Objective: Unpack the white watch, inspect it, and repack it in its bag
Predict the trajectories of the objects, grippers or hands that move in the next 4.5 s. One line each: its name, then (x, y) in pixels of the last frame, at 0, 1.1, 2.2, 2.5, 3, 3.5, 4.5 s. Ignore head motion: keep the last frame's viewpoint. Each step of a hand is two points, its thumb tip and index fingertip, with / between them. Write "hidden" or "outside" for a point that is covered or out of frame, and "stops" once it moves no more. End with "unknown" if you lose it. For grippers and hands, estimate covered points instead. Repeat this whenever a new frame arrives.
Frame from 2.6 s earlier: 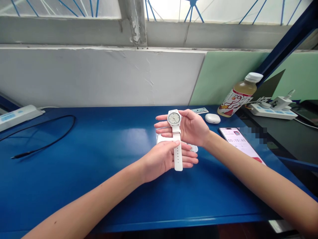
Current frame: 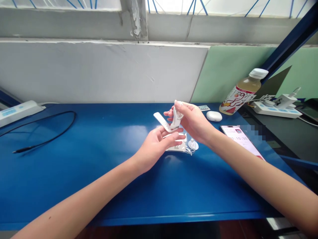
white wristwatch: (173, 121) (178, 124) (177, 123) (171, 122) (200, 131) (200, 134) (189, 139)
left hand: (182, 131)/(183, 127) (188, 138)/(192, 144) (183, 137)/(189, 144) (165, 132)/(169, 129) (176, 135)/(172, 132) (177, 151)/(177, 131) (177, 151)/(178, 133)
right hand: (174, 101)/(173, 112) (177, 113)/(163, 109) (174, 114)/(163, 110) (177, 116)/(170, 116) (206, 125)/(204, 126) (203, 134)/(200, 133) (190, 143)/(187, 139)

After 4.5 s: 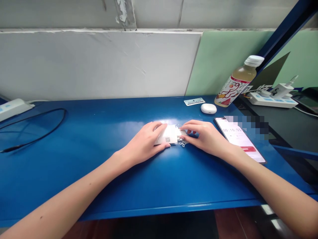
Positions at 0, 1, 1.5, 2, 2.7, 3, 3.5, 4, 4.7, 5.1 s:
white wristwatch: (181, 133) hidden hidden hidden hidden hidden hidden (184, 126) (177, 137) (178, 138)
clear plastic watch bag with white insert and round tag: (167, 134) (168, 136) (167, 136) (167, 136) (167, 137) (167, 136) (172, 140) (178, 130) (178, 141) (178, 142)
left hand: (169, 145)/(170, 127) (171, 148)/(168, 127) (171, 149)/(168, 127) (169, 146)/(167, 128) (168, 146)/(168, 129) (169, 146)/(168, 129) (171, 150)/(174, 133) (164, 132)/(172, 120) (167, 134)/(170, 129) (166, 135)/(168, 121)
right hand: (182, 136)/(180, 132) (191, 133)/(181, 125) (181, 140)/(177, 132) (181, 142)/(174, 136) (179, 150)/(172, 139) (178, 151)/(171, 141) (186, 135)/(174, 130) (196, 121)/(193, 121) (186, 127)/(182, 125) (185, 140)/(180, 125)

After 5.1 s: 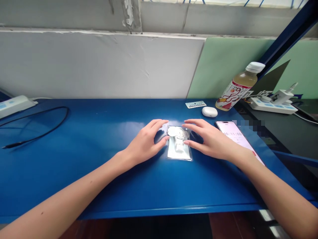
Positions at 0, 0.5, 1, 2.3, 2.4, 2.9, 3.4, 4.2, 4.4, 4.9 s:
white wristwatch: (179, 139) (178, 140) (177, 139) (175, 134) (177, 136) (177, 137) (177, 137) hidden hidden hidden
clear plastic watch bag with white insert and round tag: (179, 143) (178, 144) (177, 142) (173, 136) (173, 136) (172, 136) (172, 136) (175, 137) (172, 136) (172, 137)
left hand: (167, 137)/(170, 123) (165, 136)/(173, 124) (164, 137)/(168, 130) (161, 136)/(165, 120) (166, 141)/(165, 126) (168, 149)/(165, 127) (168, 148)/(166, 126) (169, 146)/(171, 125) (167, 146)/(168, 127) (169, 147)/(166, 129)
right hand: (186, 142)/(182, 127) (183, 149)/(179, 129) (184, 154)/(179, 126) (189, 136)/(183, 126) (191, 134)/(184, 127) (187, 147)/(182, 127) (187, 148)/(182, 125) (190, 127)/(185, 128) (185, 138)/(181, 124) (180, 144)/(180, 125)

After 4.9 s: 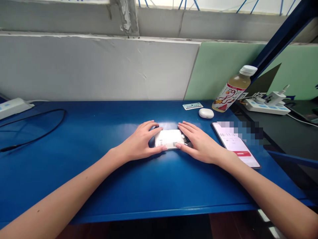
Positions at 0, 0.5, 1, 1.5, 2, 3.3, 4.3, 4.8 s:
white wristwatch: hidden hidden hidden hidden (178, 136) (198, 113) (161, 112) (162, 120)
clear plastic watch bag with white insert and round tag: (169, 139) (170, 140) (166, 138) (166, 138) (165, 135) (166, 134) (159, 132) (159, 132)
left hand: (165, 149)/(164, 131) (167, 149)/(166, 134) (161, 145)/(160, 130) (165, 147)/(164, 130) (165, 144)/(164, 128) (163, 142)/(161, 124) (169, 124)/(180, 133) (170, 130)/(179, 138)
right hand: (177, 145)/(177, 127) (185, 137)/(173, 129) (185, 137)/(179, 139) (182, 144)/(177, 135) (185, 139)/(182, 136) (206, 113)/(202, 106) (154, 89)/(148, 104) (164, 103)/(147, 106)

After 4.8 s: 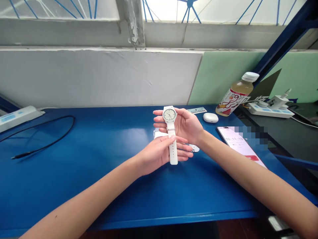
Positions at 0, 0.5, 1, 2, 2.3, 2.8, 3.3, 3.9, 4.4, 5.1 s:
white wristwatch: (171, 126) (174, 126) (178, 122) (174, 126) (174, 128) (172, 122) (178, 138) (193, 136) (185, 139) (183, 141)
left hand: (179, 135)/(188, 143) (180, 134)/(189, 145) (176, 130)/(191, 144) (184, 136)/(187, 141) (183, 134)/(187, 144) (171, 128)/(176, 135) (176, 142)/(180, 133) (174, 151)/(172, 126) (173, 150)/(173, 132) (174, 152)/(172, 134)
right hand: (172, 109)/(156, 113) (168, 113)/(164, 118) (171, 111)/(167, 104) (169, 110)/(161, 119) (173, 105)/(161, 116) (169, 107)/(159, 111) (189, 144)/(181, 136) (200, 142)/(194, 136) (189, 145)/(183, 138) (192, 144)/(183, 138)

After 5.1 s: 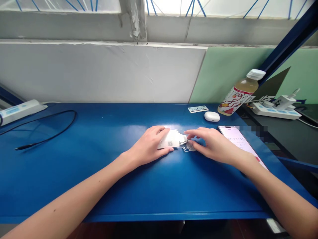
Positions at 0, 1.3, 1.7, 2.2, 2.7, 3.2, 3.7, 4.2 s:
white wristwatch: (182, 139) hidden hidden hidden hidden (188, 130) (184, 132) (185, 143)
clear plastic watch bag with white insert and round tag: (170, 139) (171, 140) (171, 141) (172, 141) (176, 143) (183, 132) (182, 138) (186, 147)
left hand: (173, 150)/(172, 132) (172, 148)/(172, 132) (172, 148)/(171, 133) (173, 148)/(173, 133) (176, 152)/(179, 134) (170, 132)/(175, 131) (166, 128)/(166, 129) (168, 141)/(167, 146)
right hand: (191, 143)/(183, 136) (183, 147)/(177, 138) (182, 148)/(175, 138) (179, 149)/(177, 149) (189, 138)/(180, 135) (198, 123)/(195, 123) (192, 125)/(191, 125) (190, 133)/(189, 124)

